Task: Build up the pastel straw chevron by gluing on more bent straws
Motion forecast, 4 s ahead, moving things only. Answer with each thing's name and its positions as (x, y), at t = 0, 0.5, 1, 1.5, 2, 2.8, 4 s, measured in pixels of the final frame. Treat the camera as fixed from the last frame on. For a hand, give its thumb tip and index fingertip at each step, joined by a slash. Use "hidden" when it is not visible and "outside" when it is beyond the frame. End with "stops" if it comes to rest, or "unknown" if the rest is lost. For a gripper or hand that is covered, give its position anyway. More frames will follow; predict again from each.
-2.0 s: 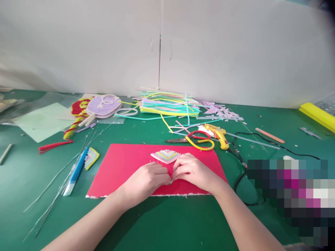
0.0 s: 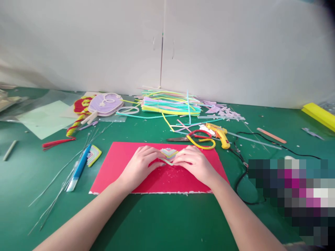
left hand: (163, 162)/(165, 160) (164, 163)/(166, 163) (164, 166)/(165, 169) (164, 163)/(165, 162) (163, 160)/(166, 166) (145, 140)/(147, 140) (150, 146)/(155, 145)
right hand: (176, 162)/(173, 165) (172, 165)/(172, 167) (176, 167)/(176, 170) (176, 166)/(176, 168) (176, 166)/(176, 168) (171, 168)/(172, 169) (168, 166)/(169, 168)

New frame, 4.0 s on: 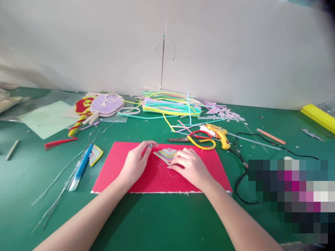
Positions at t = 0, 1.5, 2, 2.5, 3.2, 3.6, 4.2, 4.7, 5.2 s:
left hand: (151, 146)/(157, 145) (168, 163)/(174, 157) (165, 160)/(168, 147) (165, 163)/(168, 150) (163, 160)/(167, 149) (155, 153)/(164, 148) (158, 155)/(163, 153) (168, 162)/(169, 164) (168, 162)/(167, 163)
right hand: (169, 166)/(170, 168) (182, 156)/(180, 157) (185, 154)/(182, 155) (189, 148)/(186, 148) (196, 141)/(196, 143) (211, 138)/(206, 137) (193, 146)/(192, 146) (173, 164)/(171, 162) (173, 163)/(171, 162)

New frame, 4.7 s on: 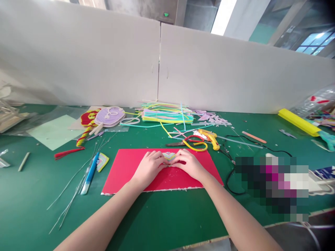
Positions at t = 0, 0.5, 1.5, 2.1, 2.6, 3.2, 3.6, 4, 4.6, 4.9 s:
pastel striped straw chevron: (169, 157) (169, 157) (170, 154) (170, 154) (170, 154) (170, 154) (170, 154) (170, 154) (168, 154) (165, 137)
yellow hot glue gun: (210, 137) (210, 137) (210, 137) (216, 126) (211, 128) (238, 129) (237, 129) (211, 131) (205, 134) (204, 136)
crumpled white tissue: (197, 133) (197, 133) (197, 133) (201, 126) (187, 140) (196, 143) (214, 135) (220, 137) stops
left hand: (168, 164)/(168, 165) (167, 163)/(167, 164) (150, 149)/(153, 149) (152, 148)/(155, 149) (180, 146)/(178, 141) (194, 149)/(196, 143) (202, 136)/(203, 127) (167, 150)/(169, 148) (164, 159)/(165, 155) (167, 145)/(165, 144)
right hand: (172, 164)/(170, 164) (172, 164)/(170, 163) (215, 138)/(215, 141) (217, 136)/(222, 132) (210, 137)/(213, 133) (227, 139)/(232, 135) (227, 139)/(233, 134) (210, 140)/(213, 134) (194, 139)/(203, 143) (194, 141)/(202, 143)

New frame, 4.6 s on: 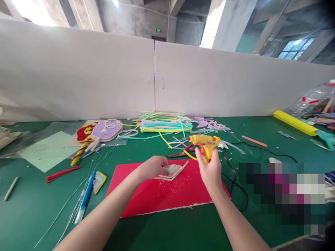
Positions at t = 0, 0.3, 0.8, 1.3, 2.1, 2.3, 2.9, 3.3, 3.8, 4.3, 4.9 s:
pastel striped straw chevron: (170, 170) (166, 153) (163, 147) (164, 148) (165, 148) (164, 148) (165, 148) (165, 148) (166, 155) (169, 170) (163, 170)
yellow hot glue gun: (206, 144) (205, 145) (192, 149) (189, 150) (189, 151) (190, 150) (193, 148) (195, 147) (198, 146) (195, 143) (187, 150)
left hand: (166, 173)/(167, 168) (168, 158)/(165, 157) (165, 148)/(166, 146) (166, 149)/(168, 147) (165, 149)/(168, 147) (165, 149)/(168, 147) (166, 149)/(168, 148) (166, 149)/(169, 148) (170, 156)/(168, 155) (177, 157)/(176, 155) (193, 158)/(194, 163)
right hand: (196, 150)/(205, 153) (195, 152)/(204, 154) (191, 157)/(194, 156) (191, 158)/(191, 155) (192, 158)/(191, 152) (193, 157)/(192, 153) (195, 156)/(194, 154) (197, 155)/(197, 151) (196, 154)/(200, 156) (191, 154)/(193, 152) (222, 157)/(225, 147)

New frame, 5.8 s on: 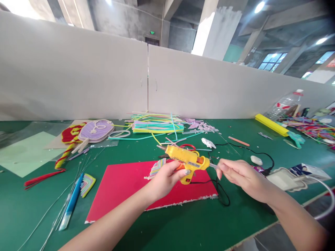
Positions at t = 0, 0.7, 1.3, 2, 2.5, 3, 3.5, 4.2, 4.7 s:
pastel striped straw chevron: (157, 168) (157, 168) hidden hidden (159, 168) (161, 164) (159, 149) stops
yellow hot glue gun: (188, 160) (187, 160) (175, 147) (179, 144) (193, 144) (195, 144) (186, 149) stops
left hand: (191, 170)/(193, 172) (190, 171)/(194, 169) (181, 155)/(181, 161) (183, 168)/(185, 154) (158, 167)/(154, 163) (161, 167)/(161, 163) (157, 150)/(161, 148) stops
right hand: (220, 167)/(223, 181) (203, 160)/(194, 160) (207, 156)/(204, 148) (188, 152)/(182, 149) (186, 154)/(193, 151) (189, 153)/(195, 151) (184, 159)/(187, 155) stops

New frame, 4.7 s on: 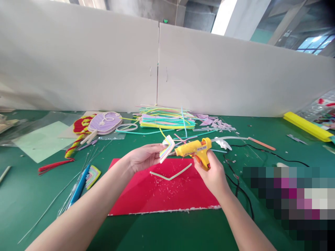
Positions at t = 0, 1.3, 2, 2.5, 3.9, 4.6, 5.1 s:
pastel striped straw chevron: (167, 148) (168, 150) (169, 152) (169, 154) (170, 155) (170, 156) (170, 158)
yellow hot glue gun: (196, 149) (204, 145) (205, 144) (206, 144) (206, 144) (206, 143) (206, 148)
left hand: (166, 149)/(170, 147) (168, 151)/(171, 150) (172, 153)/(173, 152) (172, 154)/(173, 153) (173, 156)/(175, 155) (173, 156)/(175, 156) (174, 158)/(171, 161)
right hand: (196, 160)/(198, 154) (202, 156)/(205, 154) (203, 155)/(206, 155) (203, 155)/(205, 154) (205, 154)/(206, 154) (206, 154)/(206, 152) (203, 155)/(208, 153)

